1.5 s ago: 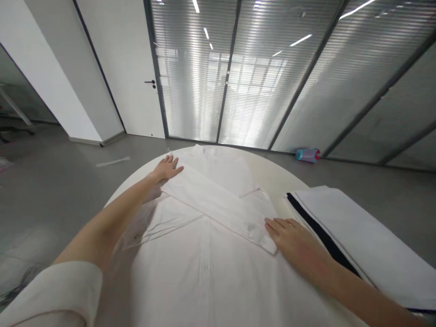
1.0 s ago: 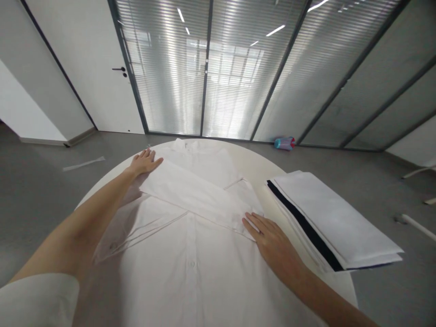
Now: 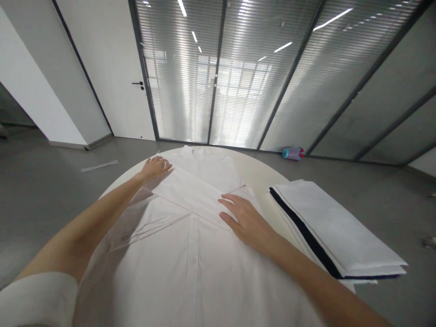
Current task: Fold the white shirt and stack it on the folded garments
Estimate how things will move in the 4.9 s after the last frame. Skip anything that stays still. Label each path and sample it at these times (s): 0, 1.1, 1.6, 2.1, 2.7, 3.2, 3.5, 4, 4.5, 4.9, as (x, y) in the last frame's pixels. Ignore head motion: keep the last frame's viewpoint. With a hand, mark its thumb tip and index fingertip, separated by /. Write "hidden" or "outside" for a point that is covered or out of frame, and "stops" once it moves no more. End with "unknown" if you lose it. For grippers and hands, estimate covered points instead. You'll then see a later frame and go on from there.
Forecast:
white button-up shirt: (194, 227) (194, 227) (194, 226) (194, 226) (194, 226) (192, 234) (193, 234) (192, 239) stops
left hand: (172, 166)/(169, 163) (170, 160)/(164, 158) (170, 161)/(163, 157) (181, 169)/(179, 162) (178, 178)/(177, 169) unknown
right hand: (221, 213)/(216, 201) (227, 230)/(234, 208) (227, 230)/(233, 208) (228, 231)/(232, 208) (221, 238)/(232, 226) (207, 156)/(209, 153) (208, 156)/(213, 151) (212, 168)/(209, 168) (191, 167)/(194, 161) (199, 167)/(203, 160)

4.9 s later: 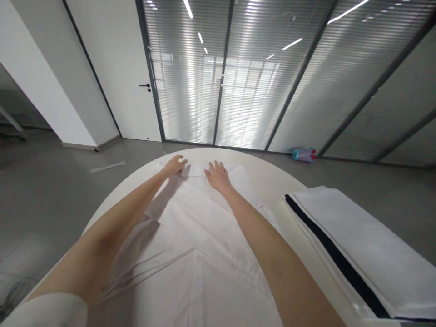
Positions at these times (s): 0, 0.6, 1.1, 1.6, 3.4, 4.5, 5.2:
white button-up shirt: (197, 248) (197, 249) (197, 248) (197, 248) (204, 234) stops
left hand: (187, 161)/(184, 160) (191, 163)/(192, 157) (196, 170)/(194, 160) (194, 182)/(192, 171) unknown

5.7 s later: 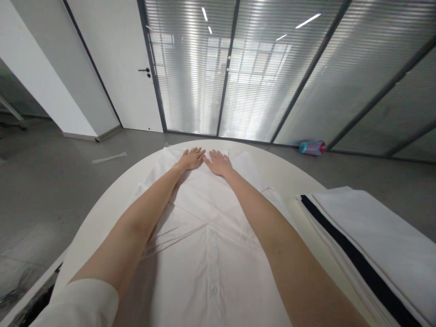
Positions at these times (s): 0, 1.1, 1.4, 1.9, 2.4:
white button-up shirt: (208, 229) (210, 241) stops
left hand: (204, 157)/(206, 151) (177, 232)/(185, 206) (173, 240)/(180, 215) outside/(130, 297) outside
right hand: (203, 159)/(208, 152) (214, 226)/(210, 202) (249, 256)/(243, 224) outside/(310, 326) outside

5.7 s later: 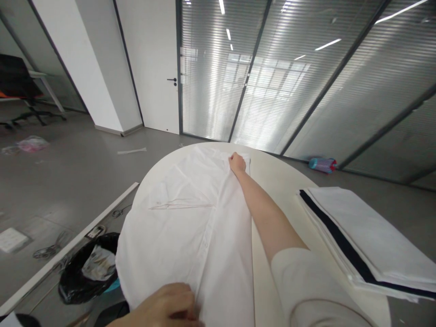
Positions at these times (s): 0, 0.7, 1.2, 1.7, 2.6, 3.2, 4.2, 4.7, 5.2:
white button-up shirt: (199, 229) (200, 223) (196, 215) (199, 220) (207, 218) (205, 220) (228, 221) stops
left hand: outside (239, 290)/(244, 274) (261, 318)/(274, 266) (255, 313)/(277, 300) (271, 326)/(294, 296) (139, 245)/(126, 267) (227, 279)/(217, 285) (224, 290)/(216, 292) (231, 295)/(224, 293)
right hand: (231, 158)/(231, 158) (243, 153)/(242, 153) (227, 164)/(233, 159) (229, 157)/(236, 153) (230, 166)/(236, 160) (207, 147)/(212, 146) (228, 158)/(230, 160) stops

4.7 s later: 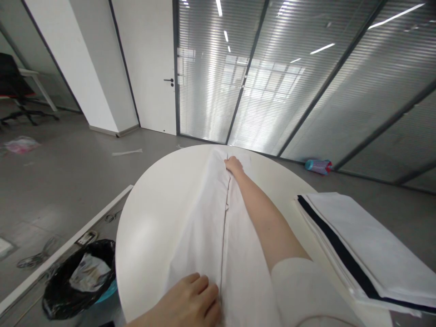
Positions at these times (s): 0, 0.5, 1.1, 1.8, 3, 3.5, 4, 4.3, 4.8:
left hand: (219, 309)/(210, 313) (227, 317)/(219, 314) (222, 273)/(228, 229) (221, 276)/(228, 232) (208, 326)/(227, 311) outside/(228, 312) (224, 222)/(225, 199) (231, 212)/(230, 191) (234, 186)/(235, 173)
right hand: (225, 160)/(229, 161) (225, 160)/(227, 162) (227, 160)/(229, 161) (181, 202)/(186, 184) (192, 164)/(196, 156) (208, 168)/(212, 161) (224, 177)/(227, 172) (236, 223)/(233, 205) (238, 194)/(235, 183)

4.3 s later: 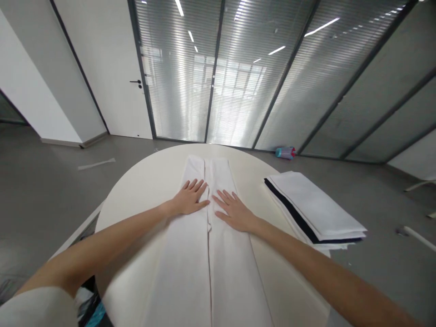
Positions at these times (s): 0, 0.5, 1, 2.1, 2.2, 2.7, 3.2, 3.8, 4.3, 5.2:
white button-up shirt: (208, 229) (208, 229) (208, 229) (214, 266) (215, 268) (211, 214) (213, 217) (212, 216) (211, 213) (212, 218)
left hand: (209, 203)/(207, 185) (211, 180)/(211, 169) (202, 246)/(210, 223) outside outside/(161, 318) (190, 217)/(182, 215) (173, 257)/(176, 234) (175, 254)/(176, 242) (171, 251)/(172, 242) (172, 258)/(173, 245)
right hand: (214, 212)/(211, 197) (215, 187)/(212, 177) (222, 236)/(219, 213) outside outside (248, 216)/(246, 218) (248, 243)/(250, 220) (251, 243)/(244, 240) (249, 242)/(244, 240) (255, 253)/(253, 241)

